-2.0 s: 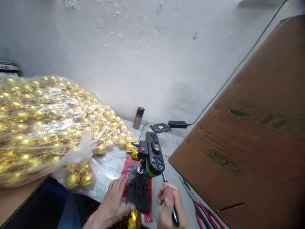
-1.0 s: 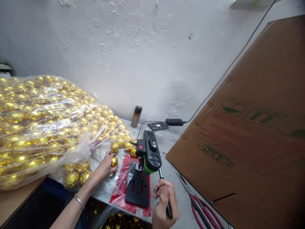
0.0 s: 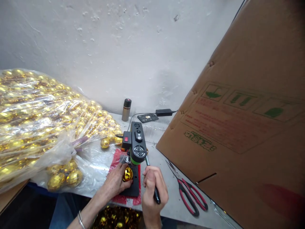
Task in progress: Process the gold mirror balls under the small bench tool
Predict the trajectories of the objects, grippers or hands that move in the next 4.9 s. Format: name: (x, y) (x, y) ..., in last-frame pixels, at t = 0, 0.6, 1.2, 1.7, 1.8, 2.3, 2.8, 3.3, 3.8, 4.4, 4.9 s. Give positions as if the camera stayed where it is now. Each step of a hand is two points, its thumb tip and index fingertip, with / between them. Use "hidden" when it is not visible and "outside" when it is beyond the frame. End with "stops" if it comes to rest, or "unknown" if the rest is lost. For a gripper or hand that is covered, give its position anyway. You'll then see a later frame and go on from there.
gold mirror ball: (127, 174) (130, 170) (128, 166) (127, 166) (126, 166) (125, 166) (121, 168) (122, 171) (118, 192) (107, 195) (107, 195)
gold mirror ball: (105, 144) (105, 144) (105, 144) (105, 144) (105, 144) (105, 144) (105, 144) (105, 144) (105, 144) (107, 141) (116, 167)
black-handled drill press lever: (155, 191) (156, 193) (152, 201) (151, 199) (151, 199) (151, 200) (152, 199) (144, 196) (157, 184) (152, 191) (151, 192)
left hand: (128, 180)/(130, 168) (134, 178)/(131, 169) (133, 180)/(131, 172) (134, 180)/(131, 171) (134, 180)/(131, 171) (134, 180)/(131, 171) (134, 180)/(131, 170) (134, 179)/(131, 170) (128, 186)/(125, 169) (110, 145)/(108, 136) (119, 168)/(119, 161)
right hand: (150, 172)/(142, 181) (150, 174)/(142, 182) (148, 183)/(140, 189) (148, 182)/(140, 190) (148, 182)/(140, 190) (148, 183)/(140, 190) (148, 183)/(140, 190) (143, 186)/(135, 189) (150, 166)/(143, 175) (149, 174)/(140, 182) (148, 174)/(139, 182)

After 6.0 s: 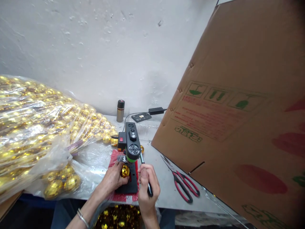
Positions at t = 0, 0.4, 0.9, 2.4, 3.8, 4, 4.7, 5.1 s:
gold mirror ball: (124, 171) (127, 172) (127, 172) (126, 172) (118, 197) hidden hidden hidden
gold mirror ball: hidden hidden hidden hidden (83, 154) (82, 150) (115, 164) (122, 170)
black-handled drill press lever: (148, 186) (150, 184) (148, 190) (148, 191) (149, 185) (149, 186) (152, 179) (151, 181)
left hand: (126, 177)/(126, 166) (130, 175)/(128, 166) (130, 179)/(129, 168) (130, 180)/(130, 168) (109, 175)/(106, 162) (89, 155)/(88, 149) (116, 158)/(116, 158) (125, 171)/(121, 163)
right hand: (144, 170)/(137, 177) (145, 168)/(138, 176) (145, 175)/(138, 182) (145, 177)/(137, 184) (144, 169)/(138, 177) (143, 170)/(138, 180) (145, 162)/(139, 172) (146, 164)/(139, 174)

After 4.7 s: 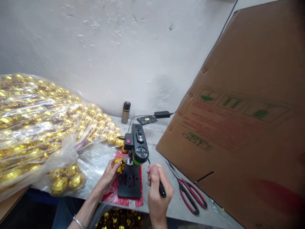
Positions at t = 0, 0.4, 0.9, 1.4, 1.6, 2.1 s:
gold mirror ball: (119, 166) (126, 173) (131, 175) stops
black-handled drill press lever: (160, 186) (160, 189) (159, 191) (155, 199) stops
left hand: (121, 160)/(120, 160) (129, 174)/(124, 165) (133, 181)/(131, 168) (133, 183)/(132, 171) stops
right hand: (153, 167)/(146, 178) (153, 169)/(146, 180) (153, 173)/(145, 180) (150, 182)/(142, 188) stops

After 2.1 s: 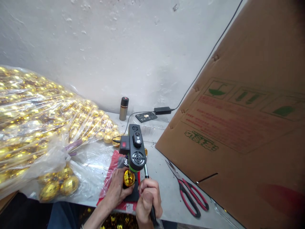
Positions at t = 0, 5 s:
black-handled drill press lever: (152, 211) (158, 195)
left hand: (131, 184)/(130, 172) (91, 193)/(102, 185)
right hand: (147, 191)/(139, 197) (98, 219)/(90, 215)

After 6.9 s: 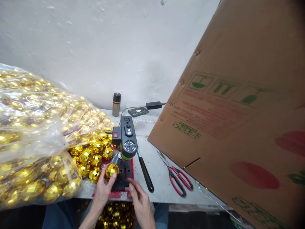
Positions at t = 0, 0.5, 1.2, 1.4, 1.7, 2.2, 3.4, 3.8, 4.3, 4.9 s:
gold mirror ball: (112, 172) (120, 168) (123, 170) (123, 170) (123, 170) (124, 171) (124, 170) (124, 169) (124, 169) hidden
black-handled drill press lever: (147, 177) (147, 177) (148, 180) (148, 181) (145, 188) (143, 188) (143, 191) (140, 190) (146, 186) (144, 185)
left hand: (115, 172)/(112, 164) (121, 171)/(118, 161) (125, 174)/(123, 162) (125, 174)/(122, 162) (125, 175)/(123, 163) (126, 175)/(123, 164) (126, 176)/(123, 163) (125, 175)/(124, 162) (125, 175)/(123, 162) (100, 176)/(99, 168)

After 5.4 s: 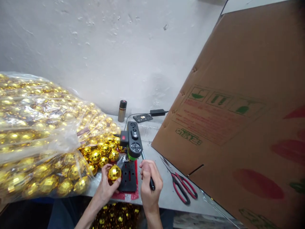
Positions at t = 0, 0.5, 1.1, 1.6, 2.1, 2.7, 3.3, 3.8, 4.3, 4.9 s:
gold mirror ball: (114, 174) (124, 174) (117, 169) (121, 170) (127, 170) (127, 172) (127, 172) (127, 172) (128, 172) (125, 182)
black-handled drill press lever: (151, 180) (150, 181) (151, 181) (150, 181) (151, 179) (148, 188) (147, 190) (147, 189) (143, 190) (154, 173)
left hand: (117, 175)/(113, 166) (126, 177)/(125, 166) (120, 167)/(118, 164) (124, 174)/(121, 164) (128, 175)/(128, 165) (129, 178)/(128, 167) (128, 178)/(128, 167) (128, 178)/(128, 167) (129, 179)/(129, 167) (125, 191)/(123, 170)
right hand: (147, 164)/(139, 173) (146, 165)/(139, 172) (146, 164)/(140, 172) (146, 165)/(140, 172) (146, 164)/(140, 172) (145, 174)/(138, 181) (144, 176)/(136, 181) (145, 175)/(137, 181) (143, 179)/(135, 184) (148, 159)/(141, 169)

